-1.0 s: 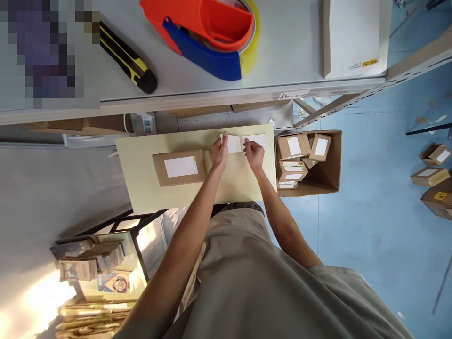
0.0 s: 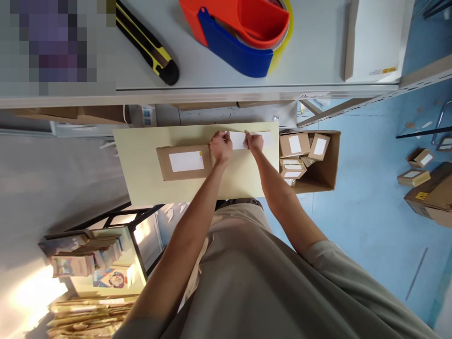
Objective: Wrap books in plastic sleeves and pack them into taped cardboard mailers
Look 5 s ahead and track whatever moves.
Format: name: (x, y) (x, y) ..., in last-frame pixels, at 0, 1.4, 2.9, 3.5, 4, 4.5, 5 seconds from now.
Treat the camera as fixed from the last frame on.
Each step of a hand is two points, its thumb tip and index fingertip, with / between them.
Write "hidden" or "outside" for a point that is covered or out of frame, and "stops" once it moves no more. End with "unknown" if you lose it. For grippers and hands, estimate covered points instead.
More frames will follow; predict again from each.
white shipping label: (237, 140) (43, 201) outside (42, 204) (84, 201) (112, 198) (158, 196)
label backing paper: hidden hidden outside (105, 187) hidden hidden hidden
left hand: (225, 131)/(227, 135) (49, 239)/(66, 215) (6, 232)/(19, 229) (94, 189)/(90, 190) (60, 165)/(41, 161) (89, 213)/(110, 203) (131, 203)/(140, 196)
right hand: (245, 129)/(246, 142) (24, 229)/(84, 216) outside/(9, 230) (34, 214)/(71, 213) (77, 211)/(108, 209) (110, 212)/(126, 212) (164, 208)/(171, 206)

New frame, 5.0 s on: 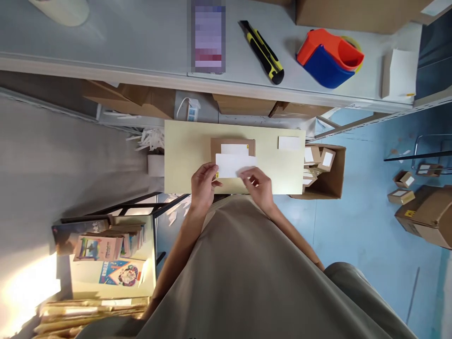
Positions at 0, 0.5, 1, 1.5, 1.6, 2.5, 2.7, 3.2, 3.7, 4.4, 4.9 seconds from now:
white shipping label: (235, 166) (242, 168) (234, 160) (233, 152) (233, 152) (234, 152) (234, 152) (231, 152) (234, 151) stops
left hand: (220, 166)/(215, 166) (227, 169)/(224, 171) (219, 159)/(218, 162) (220, 150)/(220, 151) (220, 150)/(220, 151) (221, 150)/(221, 152) (220, 150)/(221, 152) (221, 150)/(221, 152) (221, 152)/(222, 153) (222, 156)/(219, 151) (222, 160)/(220, 152)
right hand: (242, 174)/(240, 177) (260, 168)/(259, 173) (248, 159)/(250, 166) (248, 152)/(247, 158) (248, 152)/(246, 158) (247, 156)/(246, 159) (246, 149)/(245, 152) (238, 146)/(236, 149) (227, 148)/(227, 151) (222, 145)/(226, 156) (225, 158)/(227, 157)

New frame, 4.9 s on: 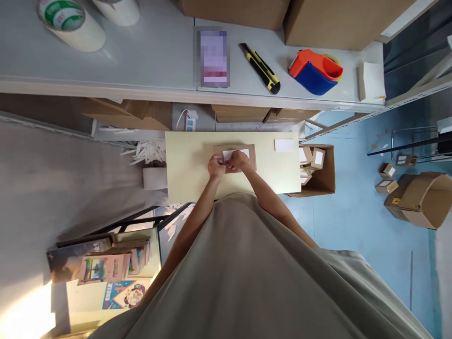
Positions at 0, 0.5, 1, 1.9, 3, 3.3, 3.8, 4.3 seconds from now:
small taped cardboard mailer: (234, 157) (235, 158) (235, 159) (244, 170) (254, 181) (297, 180) (322, 181) (322, 181)
left hand: (224, 165)/(222, 158) (224, 166)/(222, 159) (212, 173)/(211, 167) (225, 167)/(224, 173) (263, 180)/(260, 180) (318, 176)/(318, 175) (344, 185)/(345, 184) (290, 184)/(292, 175)
right hand: (228, 163)/(229, 162) (225, 159)/(229, 163) (259, 174)/(258, 169) (261, 171)/(263, 174) (297, 177)/(296, 179) (341, 187)/(334, 186) (349, 191)/(343, 190) (314, 166)/(307, 166)

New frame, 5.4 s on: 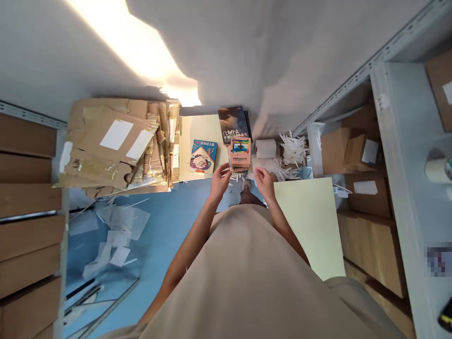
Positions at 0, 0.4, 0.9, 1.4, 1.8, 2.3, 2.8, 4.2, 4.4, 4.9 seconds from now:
blue illustrated children's book: (203, 156) (203, 156) (204, 156) (203, 158) (206, 142) (314, 201) (345, 248) (346, 237) (342, 238) (345, 248)
left hand: (232, 171)/(231, 164) (234, 157)/(231, 153) (198, 160)/(194, 156) (198, 166)/(196, 163) (194, 147)/(198, 149) (304, 210)/(299, 204) (348, 256)/(336, 244) (340, 252)/(337, 244) (343, 249)/(341, 231) (347, 251)/(336, 239)
right hand: (254, 170)/(254, 169) (245, 154)/(247, 150) (220, 151)/(224, 145) unknown

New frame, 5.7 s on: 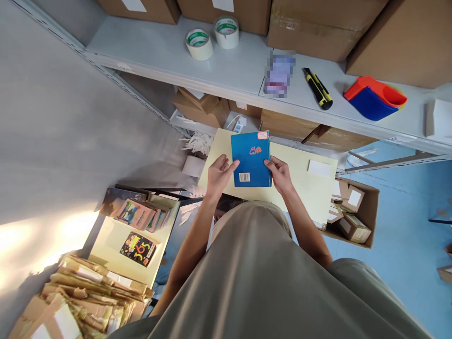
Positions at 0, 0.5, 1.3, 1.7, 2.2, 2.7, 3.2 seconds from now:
blue illustrated children's book: (251, 159) (250, 160) (241, 162) (241, 167) (233, 169) (241, 156) (231, 164)
left hand: (242, 164)/(235, 156) (234, 171)/(229, 162) (220, 170)/(221, 164) (224, 164)/(223, 177) unknown
right hand: (264, 159)/(258, 159) (263, 167)/(257, 160) (262, 162)/(258, 154) (251, 164)/(262, 172) (251, 177)/(249, 167) (233, 172)/(235, 164) (238, 166)/(238, 166)

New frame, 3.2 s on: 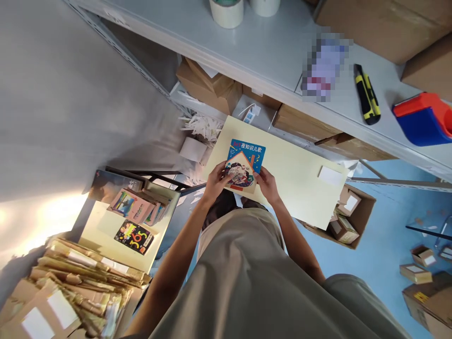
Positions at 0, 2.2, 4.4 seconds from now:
blue illustrated children's book: (244, 166) (238, 140) (238, 140)
translucent white plastic sleeve: hidden (188, 162) (279, 167)
right hand: (254, 171)/(250, 168) (197, 158)/(198, 160) (322, 143)/(307, 138)

